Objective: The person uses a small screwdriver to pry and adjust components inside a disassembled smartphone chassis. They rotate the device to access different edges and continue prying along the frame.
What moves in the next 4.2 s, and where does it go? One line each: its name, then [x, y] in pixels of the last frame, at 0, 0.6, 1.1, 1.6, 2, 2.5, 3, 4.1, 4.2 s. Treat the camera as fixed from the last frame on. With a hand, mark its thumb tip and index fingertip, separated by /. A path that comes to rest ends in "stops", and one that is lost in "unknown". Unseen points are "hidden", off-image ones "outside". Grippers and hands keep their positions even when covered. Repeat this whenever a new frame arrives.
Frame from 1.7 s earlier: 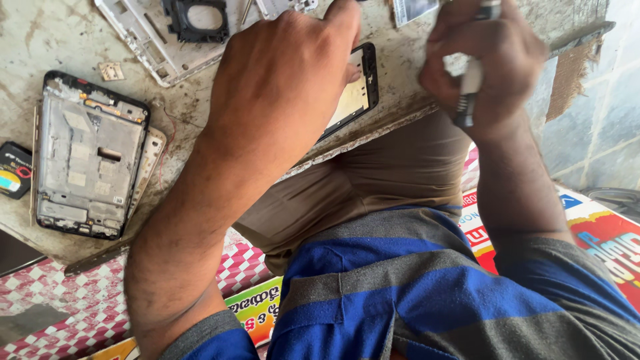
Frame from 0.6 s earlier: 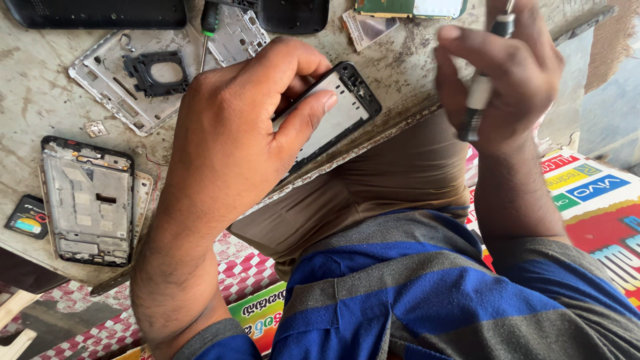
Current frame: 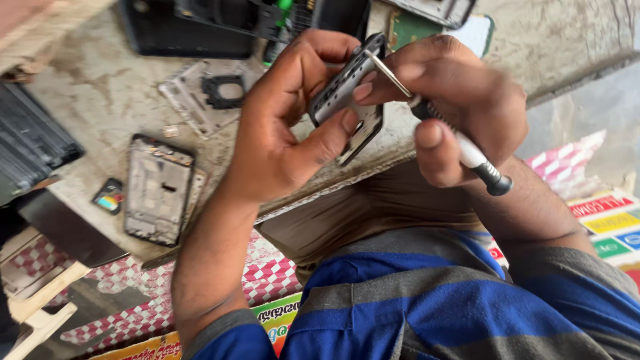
black phone chassis with silver plate: [348, 105] [236, 83] [237, 93] [235, 98] [233, 100] [232, 106] [238, 105] stops
white and black precision screwdriver: [436, 121] [318, 121] [329, 139] [320, 131] [315, 138] [321, 131] [311, 127] [314, 132] [314, 131]
left hand: [353, 117]/[327, 100] [198, 124]/[267, 8] [166, 114]/[289, 33] [157, 112]/[269, 41] [155, 115]/[262, 43] [148, 123]/[268, 47] [155, 114]/[262, 42] [159, 119]/[265, 45] [160, 117]/[264, 45]
right hand: [428, 129]/[411, 74] [278, 112]/[287, 108] [298, 138]/[308, 128] [292, 113]/[295, 115] [282, 121]/[286, 130] [294, 125]/[302, 121] [279, 121]/[279, 108] [284, 116]/[282, 114] [284, 116]/[283, 110]

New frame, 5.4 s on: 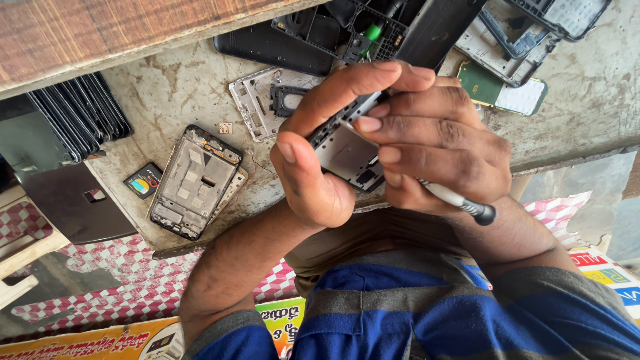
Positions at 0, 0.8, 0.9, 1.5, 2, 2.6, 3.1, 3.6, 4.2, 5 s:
left hand: [275, 141]/[385, 90] [274, 136]/[383, 85] [274, 134]/[383, 83] [273, 138]/[382, 84] [276, 137]/[382, 84] [271, 129]/[376, 78] [273, 141]/[379, 86] [272, 139]/[383, 84] [277, 135]/[380, 79] [279, 136]/[382, 78]
right hand: [375, 161]/[392, 154] [373, 154]/[387, 148] [374, 152]/[389, 146] [373, 153]/[388, 150] [373, 158]/[382, 148] [370, 143]/[380, 144] [377, 167]/[389, 156] [382, 161]/[391, 153] [378, 145]/[388, 144] [369, 154]/[386, 145]

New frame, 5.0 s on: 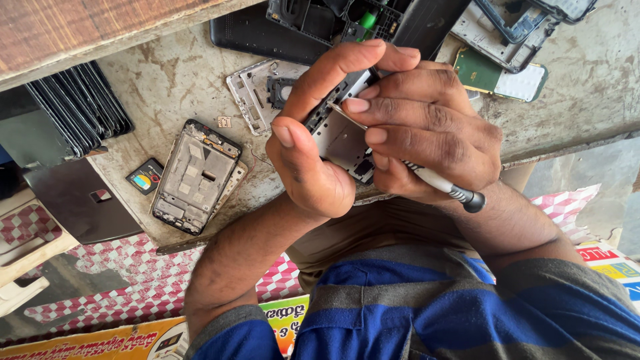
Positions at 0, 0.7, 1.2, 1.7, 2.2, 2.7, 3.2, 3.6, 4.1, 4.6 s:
black phone chassis with silver plate: [347, 126] [350, 127] [350, 124] [352, 124] [353, 125] [356, 124] [357, 126] [358, 126] [365, 127] [367, 121]
white and black precision screwdriver: [404, 161] [408, 163] [410, 156] [411, 156] [410, 155] [419, 153] [422, 153] [424, 157] [428, 160] [440, 145]
left hand: [270, 124]/[375, 65] [270, 127]/[374, 69] [270, 121]/[373, 67] [269, 120]/[376, 65] [275, 122]/[378, 67] [270, 118]/[375, 67] [273, 121]/[381, 70] [270, 128]/[381, 75] [291, 136]/[391, 76] [298, 129]/[396, 64]
right hand: [364, 143]/[379, 133] [371, 147]/[387, 142] [376, 140]/[386, 133] [383, 137]/[392, 131] [381, 136]/[389, 129] [386, 131]/[399, 130] [389, 133]/[399, 132] [392, 140]/[404, 135] [394, 142]/[410, 140] [404, 135]/[415, 131]

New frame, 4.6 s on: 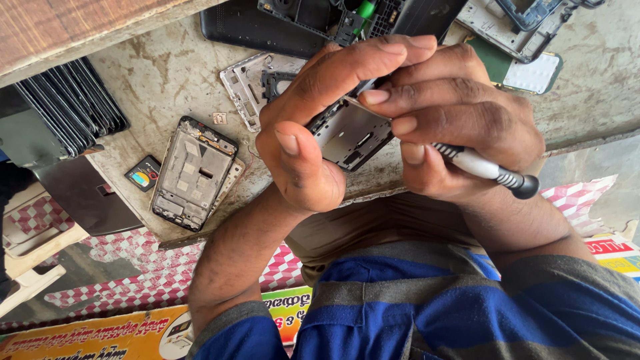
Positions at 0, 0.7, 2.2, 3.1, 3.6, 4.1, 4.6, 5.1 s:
white and black precision screwdriver: [436, 147] [431, 162] [412, 174] [414, 168] [411, 169] [414, 167] [417, 167] [419, 162]
left hand: [276, 135]/[388, 58] [260, 130]/[389, 73] [265, 135]/[395, 74] [274, 123]/[396, 67] [270, 122]/[393, 69] [270, 121]/[391, 72] [275, 120]/[392, 66] [274, 116]/[394, 66]
right hand: [398, 135]/[410, 132] [395, 142]/[410, 138] [381, 168]/[390, 161] [382, 161]/[385, 146] [373, 153]/[380, 153] [381, 163]/[385, 150] stops

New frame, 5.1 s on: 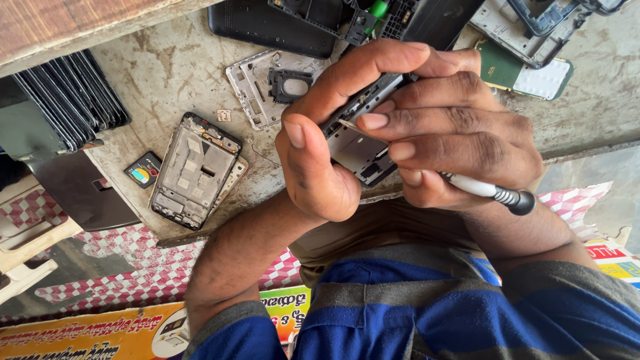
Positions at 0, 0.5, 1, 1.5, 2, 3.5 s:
right hand: [397, 170]/[401, 159] [385, 163]/[394, 157] [389, 170]/[393, 158] [401, 160]/[411, 152] [400, 161]/[412, 151] [409, 156]/[414, 148]

